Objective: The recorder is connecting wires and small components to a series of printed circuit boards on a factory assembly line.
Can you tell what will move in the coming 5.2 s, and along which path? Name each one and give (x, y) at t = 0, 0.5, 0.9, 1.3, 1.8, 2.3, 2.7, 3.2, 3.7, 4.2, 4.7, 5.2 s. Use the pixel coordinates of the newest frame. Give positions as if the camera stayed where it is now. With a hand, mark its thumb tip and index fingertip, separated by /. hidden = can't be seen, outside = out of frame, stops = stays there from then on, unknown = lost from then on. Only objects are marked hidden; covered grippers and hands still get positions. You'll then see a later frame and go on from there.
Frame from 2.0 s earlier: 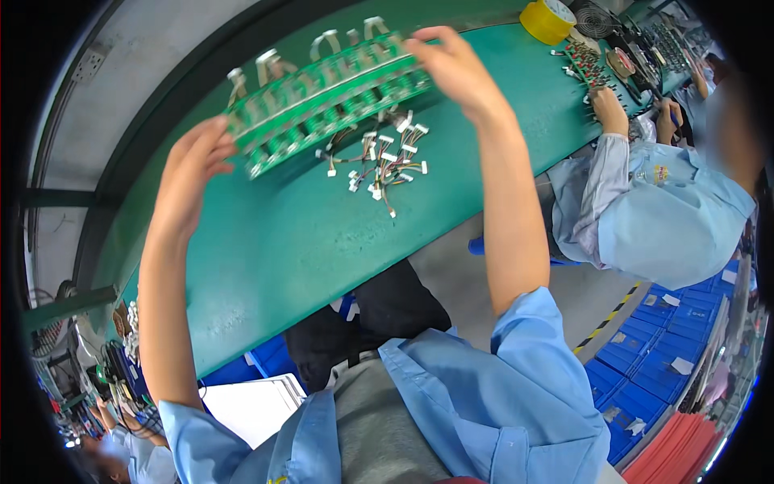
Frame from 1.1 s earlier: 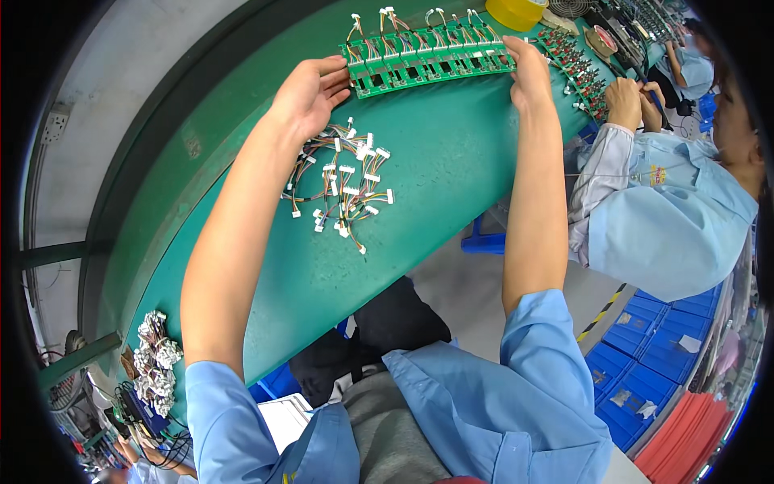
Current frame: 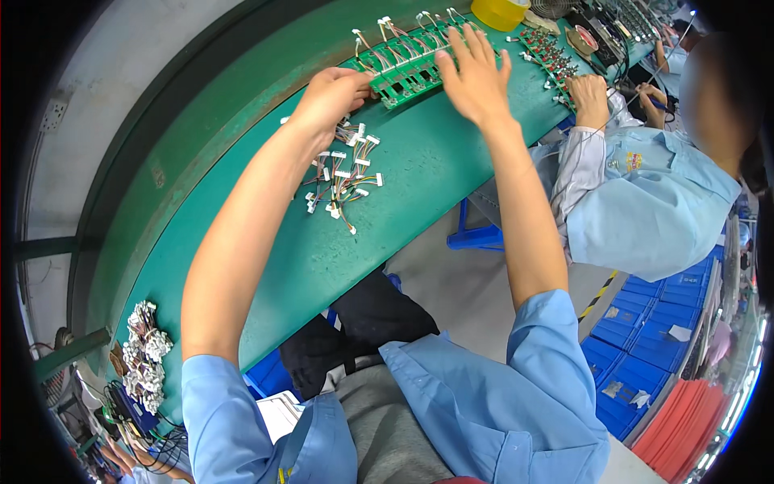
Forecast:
short multicolored wire with white connectors: hidden hidden hidden hidden (319, 192) (315, 203) (306, 253) (286, 287) (287, 263) (272, 277) (253, 279) (225, 257)
short multicolored wire with white connectors: hidden hidden hidden hidden hidden hidden (308, 232) (296, 265) (286, 273) (263, 277) (241, 282) (238, 282)
left hand: (364, 76)/(365, 80) outside/(169, 471) outside outside outside outside outside outside outside outside outside outside
right hand: (435, 58)/(443, 34) (363, 159)/(353, 130) (348, 162)/(343, 151) (329, 108)/(326, 100) (316, 145)/(315, 138) (328, 222)/(334, 218) (325, 262)/(326, 264) (302, 289)/(301, 293) (306, 274)/(299, 270) (291, 287)/(282, 284) (272, 291)/(271, 290) (235, 266)/(234, 263)

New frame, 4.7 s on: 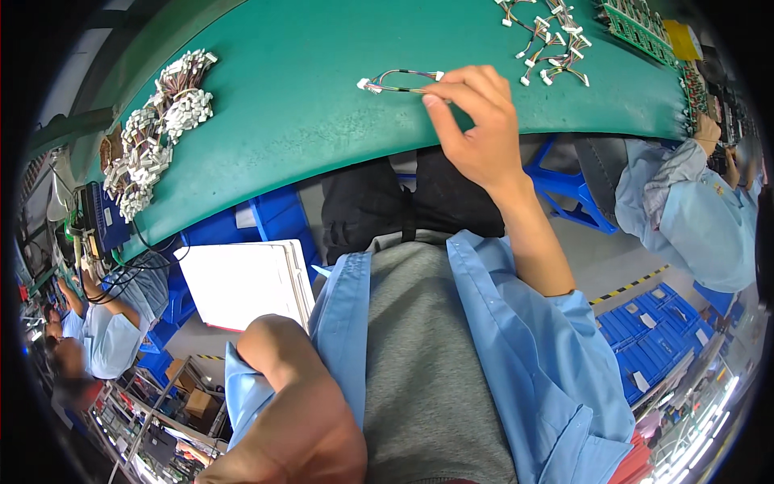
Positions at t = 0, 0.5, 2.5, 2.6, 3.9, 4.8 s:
short multicolored wire with white connectors: (394, 88) (371, 50) (401, 47) (397, 48) (380, 62) (364, 63)
short multicolored wire with white connectors: (402, 73) (390, 74) (402, 50) (399, 51) (393, 50) (385, 47)
left hand: outside outside (296, 396)/(304, 372) (305, 363)/(314, 341) (438, 199)/(452, 190) (623, 387)/(643, 384)
right hand: (437, 102)/(436, 101) (405, 53)/(403, 51) (418, 63)/(421, 59) (417, 64)/(419, 60) (412, 69)/(413, 64) (409, 67)/(412, 62)

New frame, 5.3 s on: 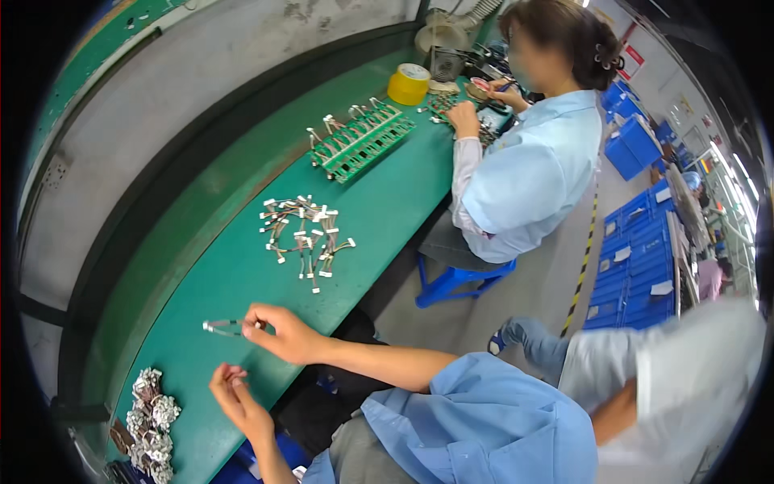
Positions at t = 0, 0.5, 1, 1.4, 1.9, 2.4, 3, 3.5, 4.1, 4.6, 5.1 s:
short multicolored wire with white connectors: (225, 332) (236, 395) (224, 408) (236, 415) (238, 407) (240, 424) (254, 439) (246, 439) (282, 378) (282, 393) (254, 416)
short multicolored wire with white connectors: (226, 322) (231, 375) (278, 374) (284, 384) (295, 391) (296, 404) (303, 403) (272, 397) (287, 342) (309, 350) (287, 390)
left hand: (245, 380)/(246, 373) (269, 389)/(266, 386) (248, 408)/(241, 401) (252, 411)/(246, 403) (257, 409)/(250, 406) (258, 411)/(248, 407) (273, 413)/(257, 416) (252, 424)/(249, 425) (287, 394)/(285, 392) (284, 382)/(275, 370) (264, 400)/(263, 391)
right hand: (250, 337)/(250, 337) (260, 376)/(258, 376) (263, 395)/(257, 388) (264, 404)/(262, 399) (272, 405)/(266, 401) (275, 412)/(264, 405) (285, 412)/(272, 405) (257, 410)/(254, 409) (275, 349)/(280, 349) (286, 363)/(290, 361) (269, 397)/(270, 393)

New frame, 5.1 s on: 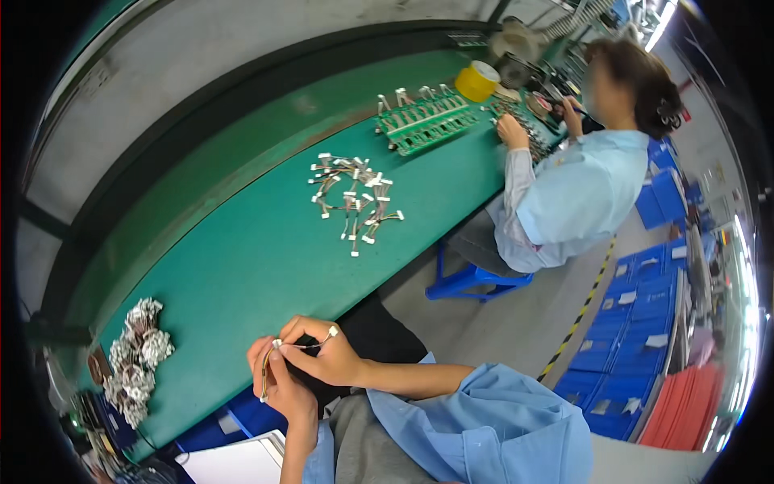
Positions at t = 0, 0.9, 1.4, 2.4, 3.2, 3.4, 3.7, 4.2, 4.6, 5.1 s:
short multicolored wire with white connectors: (265, 367) (238, 357) hidden hidden (237, 373) (241, 395) (248, 354) (267, 339) (340, 343) (180, 345)
short multicolored wire with white connectors: (310, 346) (398, 30) (455, 41) hidden (225, 91) (279, 157) (329, 232) (320, 264) (299, 248) (303, 227)
green circuit board panel with sockets: (467, 40) (467, 40) (442, 43) (408, 55) (213, 187) (233, 237) (264, 256) (268, 260) (254, 287) (251, 293)
left hand: (280, 352)/(282, 342) (248, 348)/(247, 340) (240, 365)/(239, 361) (246, 375)/(242, 370) (256, 366)/(257, 363) (262, 385)/(264, 381) (271, 355)/(277, 351) (293, 343)/(298, 344) (365, 346)/(369, 342) (201, 346)/(198, 343)
right hand: (288, 350)/(291, 346) (384, 36)/(372, 39) (434, 47)/(427, 50) (414, 37)/(424, 41) (247, 111)/(261, 108) (290, 183)/(302, 187) (326, 253)/(334, 261) (329, 276)/(337, 281) (316, 244)/(318, 243) (321, 223)/(316, 223)

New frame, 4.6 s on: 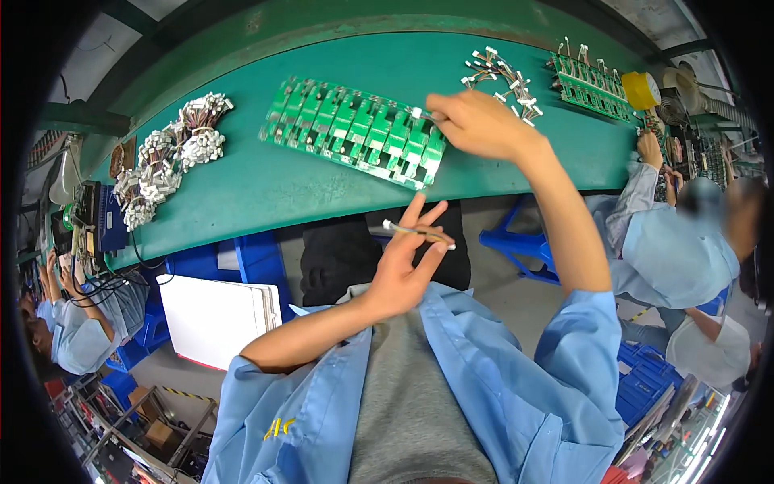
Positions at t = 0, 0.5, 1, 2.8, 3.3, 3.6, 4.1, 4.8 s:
short multicolored wire with white connectors: (420, 231) (238, 154) (239, 114) hidden hidden hidden hidden hidden
short multicolored wire with white connectors: (426, 116) (444, 99) (460, 143) (301, 121) hidden hidden hidden hidden
left hand: (443, 248)/(450, 246) (263, 163)/(261, 160) (251, 133)/(251, 132) unknown
right hand: (448, 122)/(448, 123) (467, 105)/(459, 103) (483, 164)/(475, 158) (306, 124)/(309, 127) (298, 128)/(306, 129) (290, 131)/(301, 131) (293, 125)/(304, 126) (299, 117)/(310, 117)

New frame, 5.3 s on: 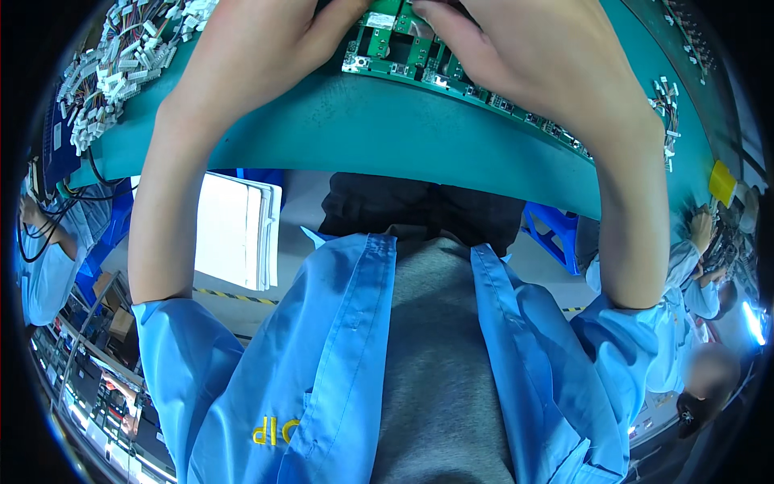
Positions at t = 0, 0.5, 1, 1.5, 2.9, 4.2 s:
short multicolored wire with white connectors: hidden hidden outside (305, 8) outside outside
left hand: outside outside (376, 1)/outside (301, 25)/outside (312, 76)/(325, 47) (334, 61)/(343, 43)
right hand: (459, 5)/(477, 14) (462, 24)/(472, 33) outside (383, 0)/outside (412, 3)/outside outside

